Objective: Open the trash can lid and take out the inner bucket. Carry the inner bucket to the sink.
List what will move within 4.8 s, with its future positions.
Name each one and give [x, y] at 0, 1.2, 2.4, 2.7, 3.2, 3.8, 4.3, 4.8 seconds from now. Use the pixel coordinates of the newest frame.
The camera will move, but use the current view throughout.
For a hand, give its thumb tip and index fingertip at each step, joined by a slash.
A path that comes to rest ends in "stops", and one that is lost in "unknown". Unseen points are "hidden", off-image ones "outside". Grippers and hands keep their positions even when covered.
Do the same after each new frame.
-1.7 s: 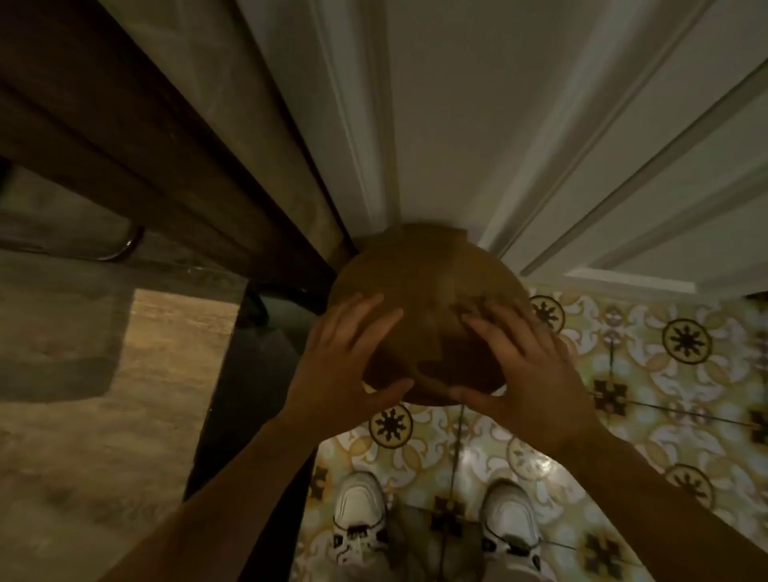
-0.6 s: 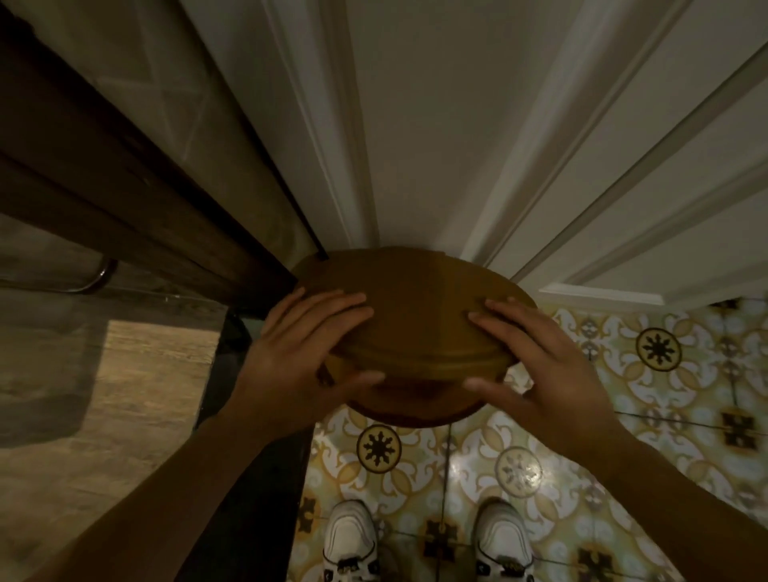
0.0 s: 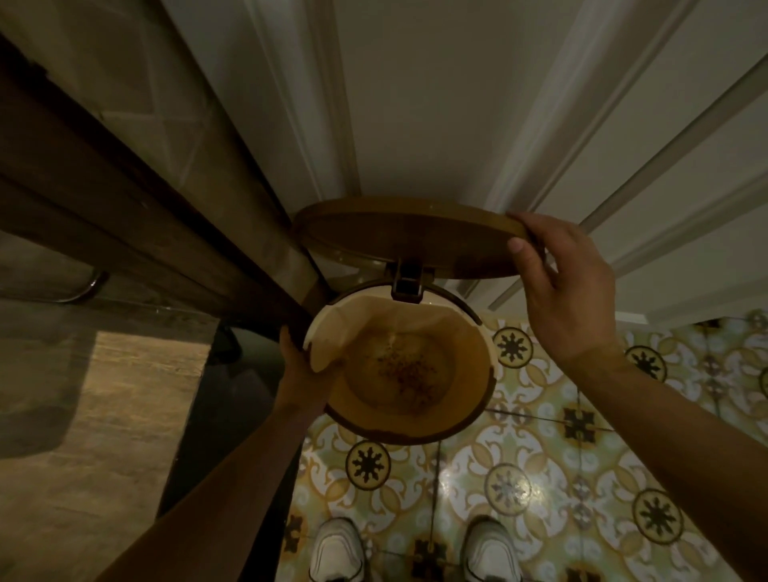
beige inner bucket marked TRASH: [402, 364] outside hidden hidden hidden hidden hidden hidden
left hand: [345, 358]/[288, 327] outside/[44, 489] unknown
right hand: [519, 239]/[516, 213] [611, 284]/[560, 285] unknown

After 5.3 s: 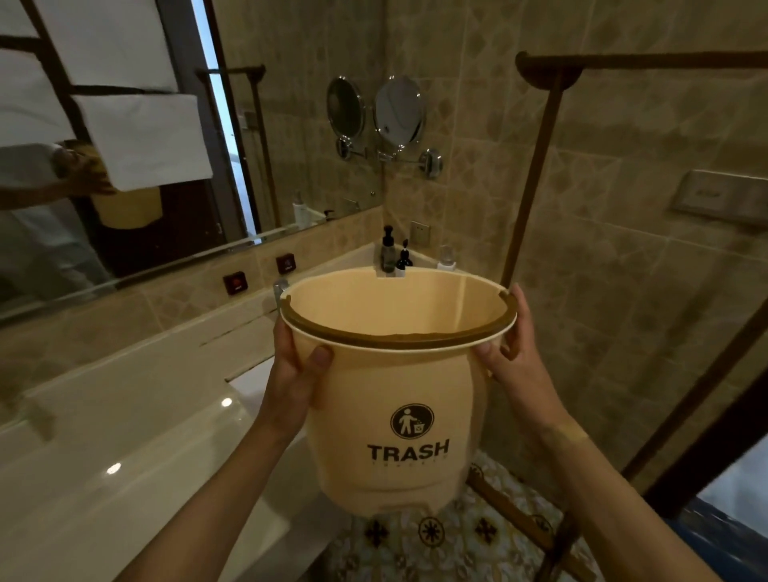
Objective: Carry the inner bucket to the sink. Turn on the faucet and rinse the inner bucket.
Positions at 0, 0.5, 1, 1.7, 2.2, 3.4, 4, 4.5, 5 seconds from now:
beige inner bucket marked TRASH: [398, 389] [357, 330] [303, 324] [297, 332] [327, 323] [327, 329] [324, 317] stops
left hand: [336, 345]/[300, 299] [301, 273]/[281, 266] [243, 273]/[239, 282] [264, 276]/[239, 293] [278, 306]/[272, 313] [265, 322]/[246, 323] [294, 301]/[292, 284] [290, 294]/[288, 287] [287, 294]/[289, 287]
right hand: [472, 349]/[513, 278] [393, 266]/[416, 243] [338, 274]/[341, 273] [330, 298]/[330, 305] [338, 295]/[336, 287] [340, 302]/[336, 287] [329, 307]/[322, 297] [323, 312]/[321, 309] [323, 311]/[322, 309]

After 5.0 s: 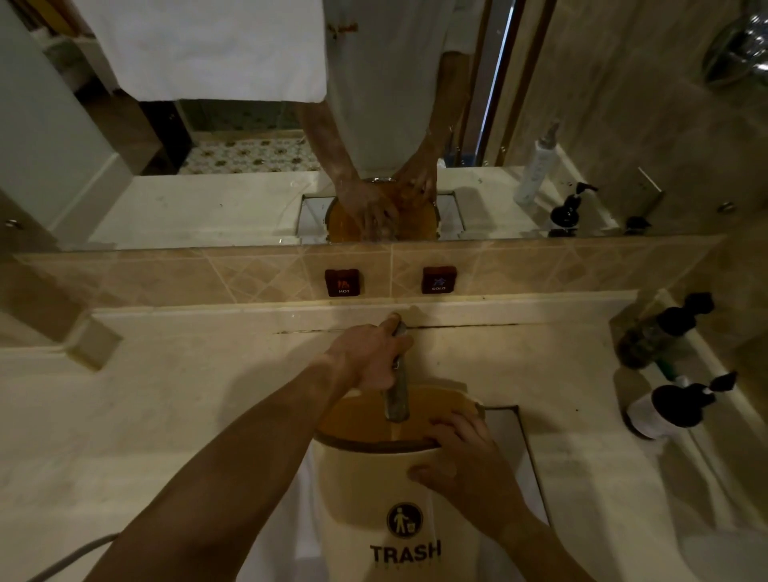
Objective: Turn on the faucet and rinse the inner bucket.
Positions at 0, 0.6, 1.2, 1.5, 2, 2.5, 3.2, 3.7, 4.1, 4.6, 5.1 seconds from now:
beige inner bucket marked TRASH: [400, 490] [401, 490] [400, 493] [399, 497] [400, 506] [400, 505] [401, 506] [400, 505] [399, 510] [402, 505] [383, 493]
left hand: [388, 367]/[403, 346] [388, 365]/[403, 345] [388, 366]/[403, 345] [389, 365]/[406, 338] [388, 366]/[402, 345] [388, 366]/[404, 342] [389, 367]/[403, 345] [394, 375]/[407, 338] [394, 390]/[379, 331] [309, 408]/[331, 404] [319, 367]/[324, 353]
right hand: [411, 472]/[424, 440] [411, 472]/[425, 442] [411, 471]/[425, 442] [413, 471]/[427, 441] [412, 471]/[426, 438] [413, 471]/[427, 440] [413, 470]/[427, 441] [414, 470]/[427, 440] [426, 454]/[434, 425] [477, 397]/[465, 391] [476, 416]/[451, 412]

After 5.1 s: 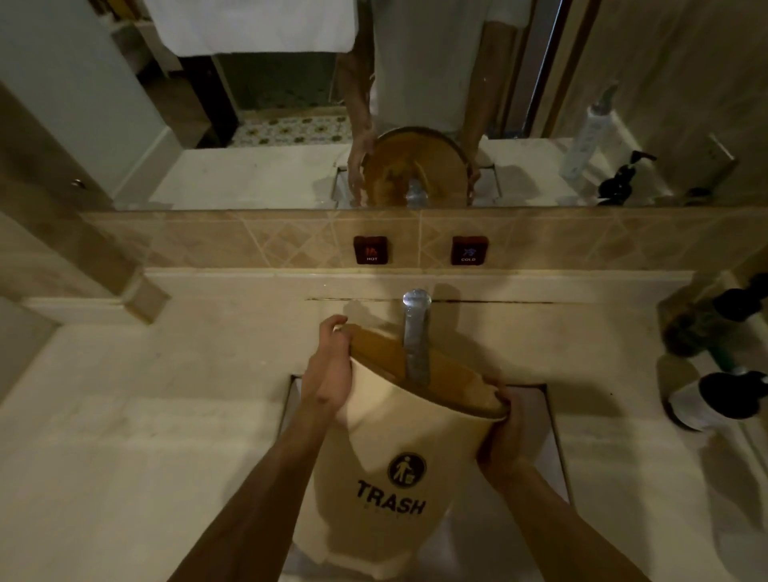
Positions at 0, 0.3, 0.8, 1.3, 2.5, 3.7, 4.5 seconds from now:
beige inner bucket marked TRASH: [398, 451] [378, 452] [325, 479] [249, 550] outside [371, 547] [383, 560]
left hand: [341, 324]/[348, 314] [325, 327]/[328, 308] [229, 367]/[243, 330] [89, 428]/[151, 379] [230, 455]/[274, 407] [219, 404]/[254, 376] [233, 410]/[267, 388]
right hand: [499, 388]/[473, 382] [470, 404]/[446, 394] [430, 414]/[405, 402] [392, 528]/[418, 359] [593, 471]/[537, 409] [538, 427]/[495, 384] [552, 425]/[500, 395]

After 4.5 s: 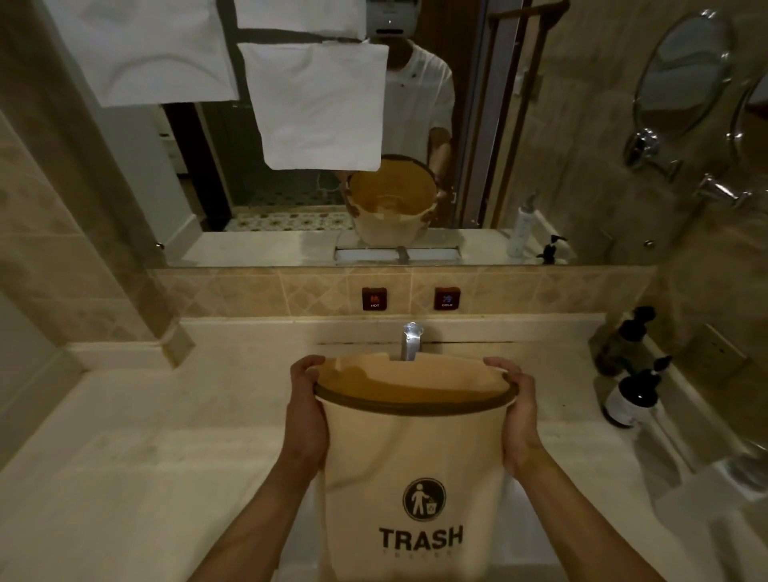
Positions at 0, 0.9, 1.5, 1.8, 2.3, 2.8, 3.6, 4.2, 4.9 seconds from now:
beige inner bucket marked TRASH: [415, 468] [423, 460] [412, 459] [420, 465] [409, 455] [400, 454] [421, 460] [388, 457] [395, 462]
left hand: [317, 365]/[331, 360] [318, 352]/[339, 349] [312, 350]/[332, 346] [312, 360]/[333, 357] [298, 349]/[322, 343] [291, 354]/[314, 348] [312, 362]/[333, 359] [284, 358]/[308, 355] [301, 370]/[323, 370]
right hand: [511, 368]/[480, 363] [514, 347]/[484, 350] [513, 351]/[487, 347] [514, 356]/[485, 352] [500, 342]/[471, 341] [494, 346]/[466, 344] [510, 349]/[485, 350] [483, 358]/[457, 359] [487, 378]/[466, 379]

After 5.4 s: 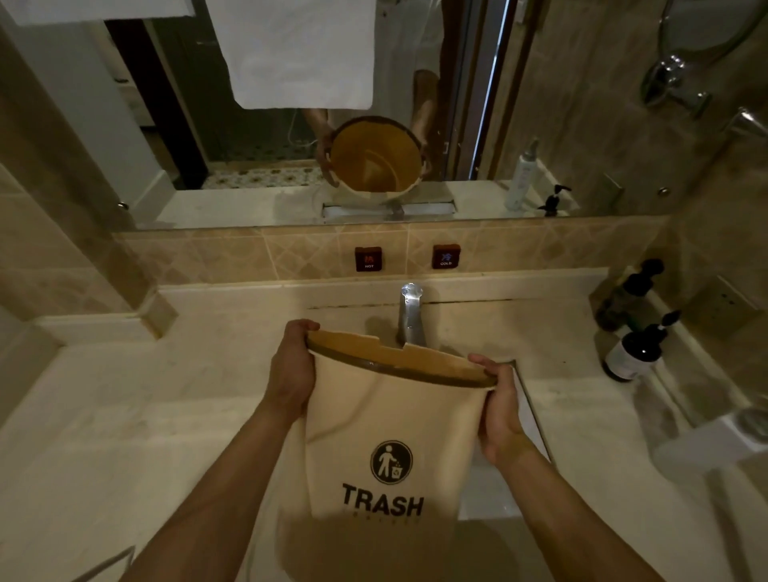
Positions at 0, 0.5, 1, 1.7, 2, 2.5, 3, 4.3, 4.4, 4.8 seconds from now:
beige inner bucket marked TRASH: [390, 442] [341, 451] [323, 466] [326, 447] [335, 428] [338, 427] [351, 406] [424, 414] [424, 416] [427, 421]
left hand: [306, 323]/[326, 330] [329, 297]/[339, 317] [331, 321]/[335, 339] [354, 301]/[344, 317] [371, 287]/[351, 304] [371, 288]/[356, 310] [355, 276]/[351, 281] [345, 347]/[356, 347] [342, 351]/[355, 350] [409, 306]/[386, 288]
right hand: [485, 357]/[462, 358] [453, 416]/[435, 417] [421, 451]/[397, 459] [404, 459]/[381, 461] [391, 439]/[367, 448] [395, 441]/[370, 448] [445, 394]/[415, 396] [468, 337]/[458, 347] [468, 341]/[457, 343] [477, 350]/[470, 331]

